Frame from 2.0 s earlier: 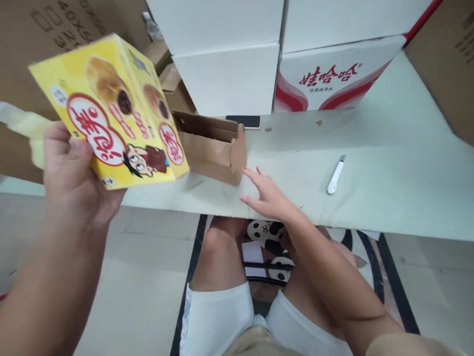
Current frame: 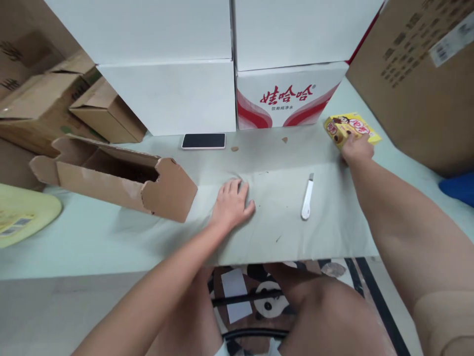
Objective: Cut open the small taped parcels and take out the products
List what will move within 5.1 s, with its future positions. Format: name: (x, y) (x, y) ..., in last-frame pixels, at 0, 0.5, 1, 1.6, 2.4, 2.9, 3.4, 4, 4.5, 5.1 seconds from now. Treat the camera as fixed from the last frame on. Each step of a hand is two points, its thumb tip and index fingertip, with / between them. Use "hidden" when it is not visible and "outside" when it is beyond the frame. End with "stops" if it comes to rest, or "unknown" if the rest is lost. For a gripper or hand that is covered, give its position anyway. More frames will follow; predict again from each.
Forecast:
open brown cardboard parcel: (122, 178) (122, 178) (79, 207) (242, 113) (379, 112) (343, 91) stops
yellow snack box: (351, 130) (337, 114) (322, 119) (322, 119) (322, 119) hidden hidden hidden hidden hidden
taped brown cardboard parcel: (110, 112) (110, 112) (110, 112) (110, 112) (110, 112) (110, 112) (110, 112) (110, 112) (109, 117) (190, 176)
left hand: (250, 200)/(246, 187) (251, 201)/(246, 187) (252, 202)/(248, 190) (250, 202)/(247, 189) (248, 200)/(246, 186) (249, 199)/(246, 186) (234, 196)/(234, 189) (164, 200)/(161, 214) (152, 193)/(148, 210) (61, 197)/(59, 192)
right hand: (345, 133)/(358, 133) (327, 132)/(337, 118) (142, 172)/(166, 173) (310, 169)/(308, 170) (451, 113)/(417, 118) (328, 120)/(319, 127) (309, 170)/(301, 173) (104, 144)/(99, 129) (64, 120)/(107, 115) (208, 202)/(203, 178)

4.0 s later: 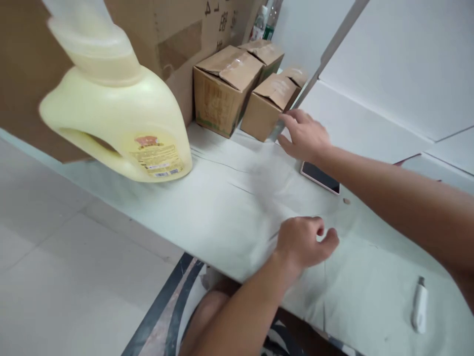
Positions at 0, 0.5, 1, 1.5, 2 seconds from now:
white utility knife: (420, 305) (420, 305) (420, 305) (419, 293) (456, 312)
taped brown cardboard parcel: (270, 107) (267, 106) (315, 202) (364, 242) (381, 262)
left hand: (333, 232)/(317, 240) (328, 219)/(312, 230) (274, 182)/(260, 170) (354, 217)/(341, 196) (389, 275)/(369, 224)
right hand: (278, 135)/(276, 118) (265, 98)/(274, 106) (374, 260)/(374, 232) (406, 295)/(410, 283) (453, 326)/(453, 310)

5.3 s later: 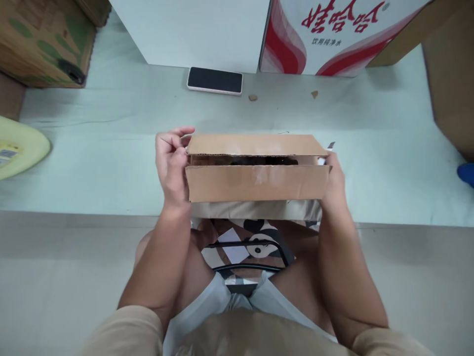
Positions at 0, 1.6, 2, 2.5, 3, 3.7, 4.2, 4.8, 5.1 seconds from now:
taped brown cardboard parcel: (257, 170) (250, 184) (242, 182) (247, 189) (249, 184) (246, 179) (244, 179) (246, 180) (251, 179)
pink product box: hidden hidden (146, 219) (122, 236) (160, 216) (152, 212) (152, 215) (152, 215) (195, 200)
left hand: (183, 147)/(178, 152) (140, 214)/(198, 204) (154, 208)/(202, 203) (145, 207)/(195, 205) (160, 199)/(193, 205) (157, 194)/(193, 204) (162, 197)/(194, 204) (163, 196)/(192, 204) (169, 195)/(196, 202)

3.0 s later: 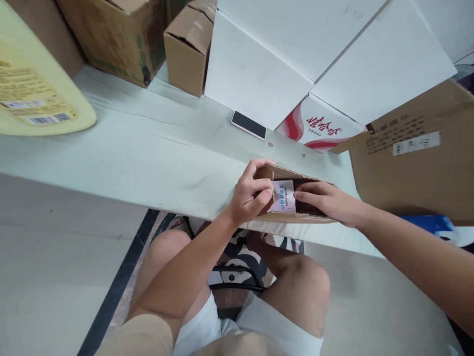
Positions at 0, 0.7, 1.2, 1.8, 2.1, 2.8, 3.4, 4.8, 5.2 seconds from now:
taped brown cardboard parcel: (295, 197) (293, 193) (291, 194) (293, 194) (295, 194) (294, 194) (296, 194) (282, 184) (221, 153)
pink product box: (284, 197) (285, 193) (286, 195) (286, 195) (286, 195) (285, 196) (283, 196) (327, 184) (306, 190)
left hand: (271, 190)/(270, 200) (270, 187)/(268, 200) (269, 189)/(268, 200) (268, 189)/(267, 200) (269, 190)/(267, 200) (270, 188)/(269, 200) (273, 186)/(270, 199) (265, 185)/(258, 193) (169, 148)/(191, 166)
right hand: (288, 194)/(293, 204) (296, 191)/(295, 195) (306, 197)/(297, 192) (308, 194)/(309, 199) (294, 199)/(299, 201) (294, 198)/(291, 192) (285, 199)/(279, 196) (342, 187)/(354, 181) unknown

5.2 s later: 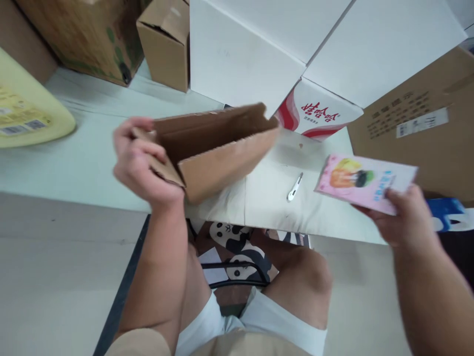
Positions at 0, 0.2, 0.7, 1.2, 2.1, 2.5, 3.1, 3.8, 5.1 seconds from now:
taped brown cardboard parcel: (207, 150) (166, 131) (182, 120) stops
pink product box: (301, 182) (295, 184) (285, 179) (286, 178) (290, 180) (290, 180) (290, 180) (290, 180) (291, 172)
left hand: (134, 149)/(167, 166) (113, 145)/(142, 152) (260, 180)/(255, 172) (277, 199)/(276, 162) (325, 227)/(323, 227) (322, 226)/(318, 230) (289, 249)/(277, 252) (278, 248)/(275, 242) (287, 172)/(278, 149)

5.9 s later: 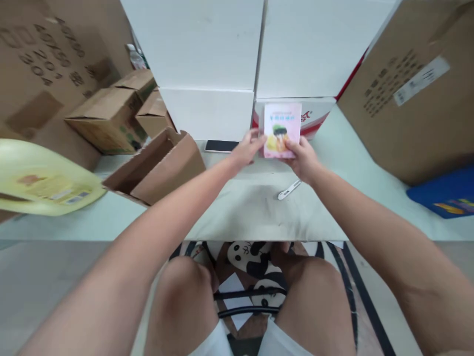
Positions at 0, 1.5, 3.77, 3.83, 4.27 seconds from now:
taped brown cardboard parcel: (159, 168) (159, 168) (328, 118) stops
pink product box: (282, 130) (311, 129) hidden hidden hidden
left hand: (264, 135)/(261, 131) (264, 204)/(253, 208) (266, 210)/(252, 210) (267, 210)/(253, 210) (262, 205)/(246, 209)
right hand: (283, 139)/(291, 140) (300, 135)/(301, 136) (349, 121)/(330, 132) (336, 124)/(322, 135) (283, 135)/(274, 142)

